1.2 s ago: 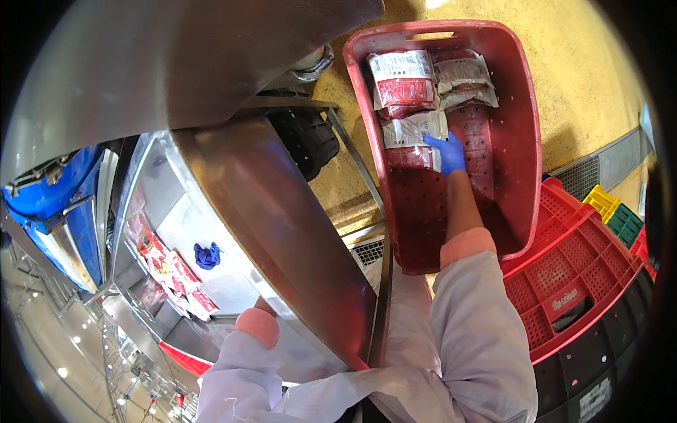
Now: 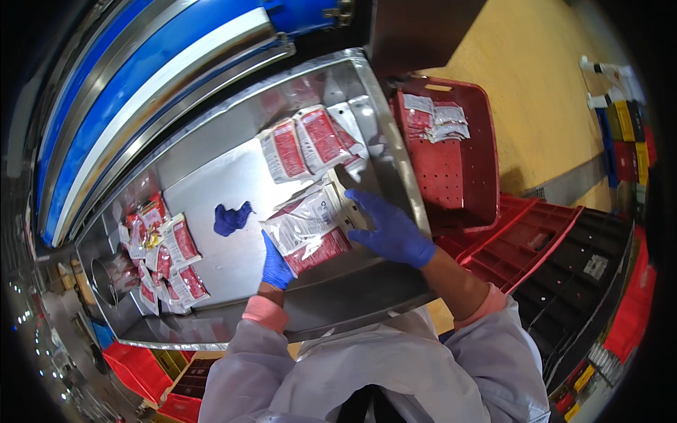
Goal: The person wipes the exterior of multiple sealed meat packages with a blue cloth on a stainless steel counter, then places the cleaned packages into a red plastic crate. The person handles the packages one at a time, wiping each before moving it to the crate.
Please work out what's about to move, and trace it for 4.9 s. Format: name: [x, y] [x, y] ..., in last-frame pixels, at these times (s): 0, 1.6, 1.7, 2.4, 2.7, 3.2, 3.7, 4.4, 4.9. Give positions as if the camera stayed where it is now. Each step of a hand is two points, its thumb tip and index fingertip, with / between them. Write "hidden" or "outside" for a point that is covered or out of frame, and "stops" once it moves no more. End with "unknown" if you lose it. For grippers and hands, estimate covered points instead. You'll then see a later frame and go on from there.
bunch of red and white meat packages: [309, 226] [304, 213] stops
bunch of red and white meat packages: [417, 114] [403, 112] [402, 112] [405, 109] [400, 109] [460, 142] [347, 235] [349, 243] [349, 243]
sealed tocino meat package: [284, 151] [284, 151] [284, 151] [284, 151] [284, 151] [284, 151] [276, 154] [203, 267] [201, 262]
crumpled blue cloth: [232, 218] [232, 218] [232, 218] [232, 218] [232, 218] [232, 218] [232, 218] [215, 232] [215, 224]
left hand: [267, 227]/[296, 217] [305, 233]/[285, 226] [305, 234]/[284, 228] [307, 228]/[285, 220] [304, 231]/[283, 224] [323, 215]/[294, 212] [296, 165]/[284, 165] [221, 270]/[210, 253] [235, 266]/[215, 239]
right hand: [352, 224]/[355, 196] [411, 113]/[406, 115] [410, 113]/[405, 114] [415, 103]/[416, 103] [414, 111]/[419, 111] [487, 144]/[491, 132] [388, 231]/[387, 214] [233, 245]/[224, 227] [235, 227]/[221, 218]

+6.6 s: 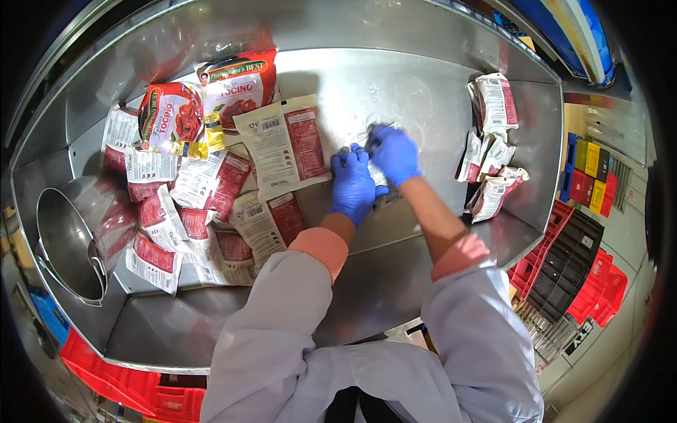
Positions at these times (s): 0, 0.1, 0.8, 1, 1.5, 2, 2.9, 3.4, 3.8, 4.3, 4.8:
sealed tocino meat package: [381, 178] [382, 176] [391, 165] [387, 166] [382, 171] [382, 175] [344, 118] stops
crumpled blue cloth: [379, 136] [385, 131] [422, 120] [433, 120] [435, 130] stops
left hand: [384, 188]/[359, 148] [384, 190]/[360, 150] [385, 188]/[362, 152] [371, 192]/[360, 154] [357, 198]/[351, 159] [362, 197]/[353, 160] [372, 167]/[374, 139] [364, 168]/[378, 126] [361, 164]/[377, 124] [364, 166]/[377, 122] [365, 168]/[377, 123]
right hand: [372, 142]/[374, 133] [378, 139]/[380, 131] [416, 119]/[416, 113] [423, 124]/[428, 117] [361, 147]/[363, 146] [400, 140]/[406, 136] [384, 147]/[382, 143] [378, 145]/[377, 141] [376, 151]/[376, 148] [375, 146]/[377, 144] [390, 131]/[389, 130]

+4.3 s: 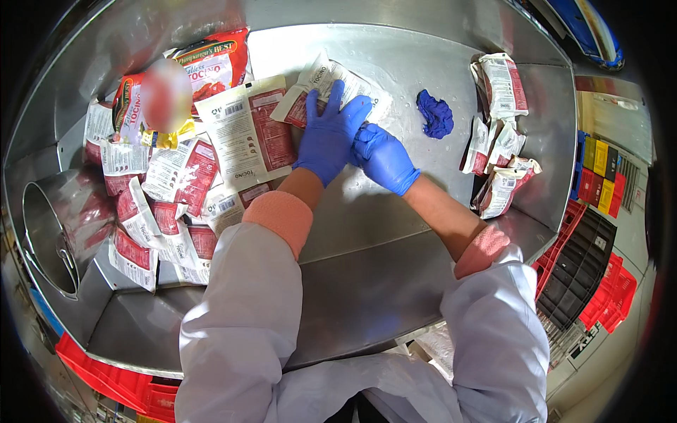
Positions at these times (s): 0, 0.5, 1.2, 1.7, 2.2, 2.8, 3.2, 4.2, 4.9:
left hand: [354, 156]/[368, 105] [355, 158]/[368, 106] [355, 158]/[366, 105] [361, 153]/[366, 101] [360, 156]/[364, 103] [356, 165]/[369, 110] [349, 165]/[366, 110] [342, 175]/[362, 109] [344, 176]/[364, 110]
right hand: [368, 134]/[370, 132] [384, 116]/[383, 116] [373, 115]/[377, 117] [369, 121]/[371, 120] [375, 109]/[378, 108] [389, 104]/[388, 103] [361, 141]/[365, 132] stops

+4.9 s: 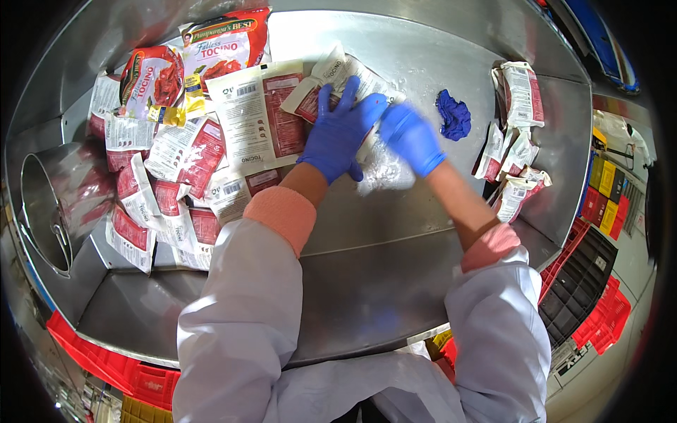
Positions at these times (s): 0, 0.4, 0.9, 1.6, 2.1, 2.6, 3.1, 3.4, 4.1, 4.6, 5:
sealed tocino meat package: [341, 89] [337, 90] [343, 99] [341, 104] [346, 103] [357, 102] [386, 160] [384, 165] [380, 169] [379, 172] [380, 175]
left hand: [355, 170]/[382, 105] [352, 166]/[378, 103] [361, 172]/[379, 134] [358, 164]/[364, 149] [341, 152]/[362, 138] [374, 123]/[381, 114] [351, 136]/[354, 126] [347, 138]/[335, 129] [344, 174]/[347, 148] [345, 175]/[344, 151] [339, 176]/[347, 163]
right hand: [380, 135]/[381, 130] [367, 149]/[371, 145] [466, 104]/[452, 110] [499, 115]/[490, 154] [421, 146]/[415, 149] [425, 133]/[423, 123] [401, 124]/[400, 116] [396, 124]/[409, 113] [362, 138]/[367, 138] [374, 133]/[376, 134] [379, 134]/[379, 132]

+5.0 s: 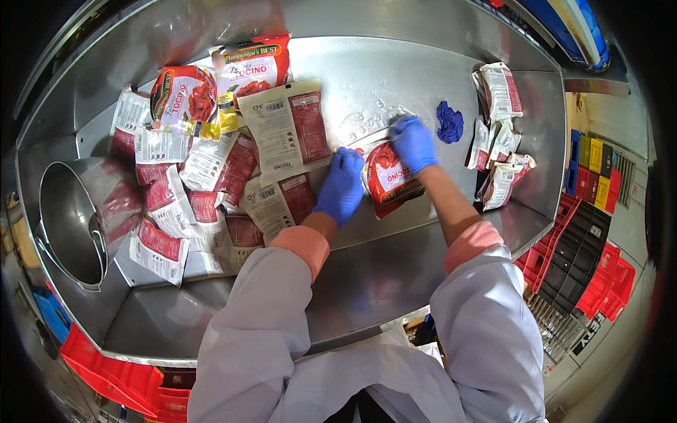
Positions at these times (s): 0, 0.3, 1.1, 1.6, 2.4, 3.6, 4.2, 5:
sealed tocino meat package: [388, 172] [399, 172] [445, 160] [409, 143] [392, 156] [397, 151] [375, 155] [368, 158]
left hand: [353, 178]/[359, 165] [350, 175]/[353, 162] [376, 143]/[368, 142] [365, 139]/[354, 141] [392, 172]/[378, 138] [388, 170]/[376, 138] [350, 184]/[346, 154] [351, 185]/[347, 154]
right hand: [382, 138]/[381, 137] [418, 128]/[424, 129] [439, 153]/[437, 141] [383, 162]/[380, 146] [385, 125]/[387, 125] [403, 114]/[404, 113] [382, 123]/[381, 120] [377, 131]/[379, 131]

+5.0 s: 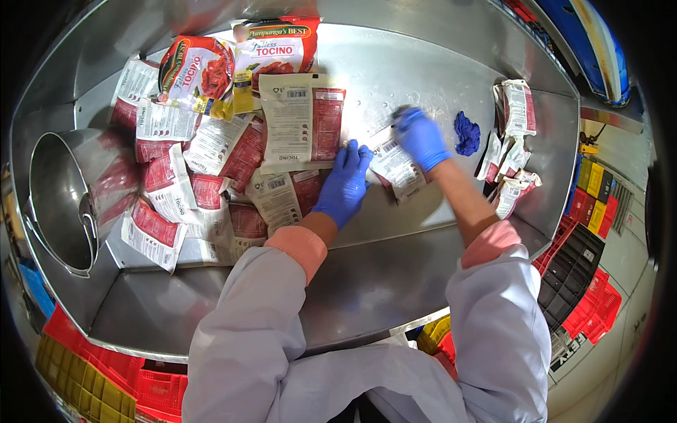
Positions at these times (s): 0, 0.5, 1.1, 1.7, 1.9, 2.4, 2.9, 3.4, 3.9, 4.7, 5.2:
sealed tocino meat package: [397, 162] [394, 157] [403, 179] [257, 116] [255, 118] [239, 120] stops
sealed tocino meat package: [516, 108] [516, 108] [516, 108] [516, 108] [514, 102] [478, 100] [404, 142] [402, 149] [406, 155] [397, 154] [394, 157]
left hand: [363, 183]/[364, 151] [363, 182]/[363, 154] [355, 186]/[358, 158] [286, 155]/[284, 113] [298, 148]/[286, 106] [319, 154]/[319, 121] [394, 176]/[395, 151] [395, 164]/[393, 133] [387, 166]/[383, 138] [378, 138]/[371, 143] [363, 136]/[359, 131]
right hand: [396, 131]/[397, 131] [380, 138]/[380, 136] [401, 173]/[410, 158] [478, 137]/[485, 136] [499, 119]/[510, 116] [484, 118]/[488, 107] [399, 156]/[402, 126] [397, 153]/[394, 117] [402, 149]/[403, 127] [391, 164]/[403, 132] [385, 164]/[399, 131]

